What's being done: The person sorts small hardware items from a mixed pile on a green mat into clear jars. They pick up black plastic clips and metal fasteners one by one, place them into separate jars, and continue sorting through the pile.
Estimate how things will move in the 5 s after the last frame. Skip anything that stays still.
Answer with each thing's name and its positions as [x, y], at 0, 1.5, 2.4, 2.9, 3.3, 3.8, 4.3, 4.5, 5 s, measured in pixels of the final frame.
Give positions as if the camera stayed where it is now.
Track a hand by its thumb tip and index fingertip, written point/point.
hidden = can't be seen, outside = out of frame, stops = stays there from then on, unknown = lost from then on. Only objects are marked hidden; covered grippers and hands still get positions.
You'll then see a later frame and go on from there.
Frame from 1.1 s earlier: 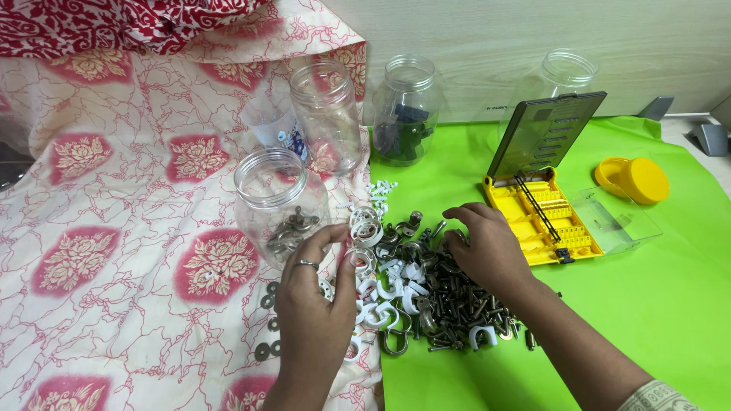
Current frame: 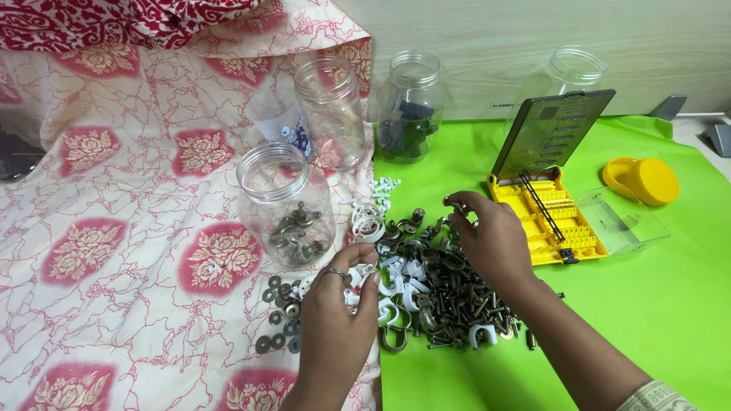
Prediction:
curved metal pipe clamp: [456, 205] [326, 209] [272, 161] hidden hidden hidden hidden hidden hidden
left hand: [374, 277]/[367, 246] [336, 226]/[318, 186] [277, 169]/[263, 140] [310, 199]/[311, 157] [338, 259]/[335, 218] [341, 275]/[329, 239] [338, 281]/[327, 250] [339, 283]/[330, 252] [343, 288]/[333, 254]
right hand: [452, 217]/[452, 201] [382, 271]/[377, 246] [382, 284]/[376, 270] [384, 278]/[380, 271] [400, 273]/[397, 266] [444, 247]/[445, 236] [433, 226]/[427, 201] [427, 230]/[418, 202] [425, 233]/[420, 217]

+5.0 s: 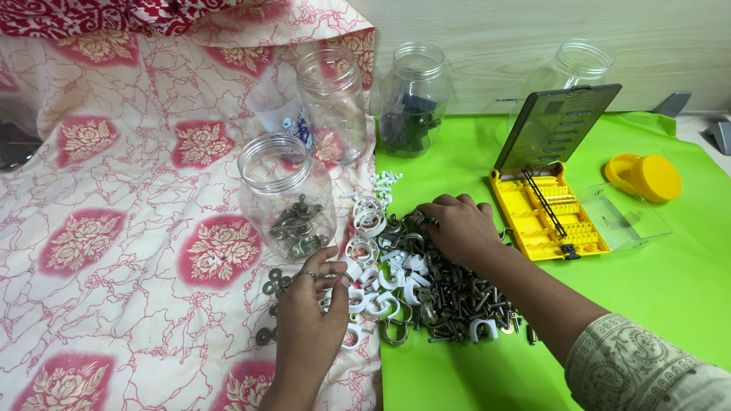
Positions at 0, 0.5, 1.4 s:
left hand: [341, 284]/[332, 249] [345, 286]/[338, 253] [354, 280]/[352, 250]
right hand: [425, 228]/[420, 212] [436, 226]/[426, 214] [439, 219]/[424, 208]

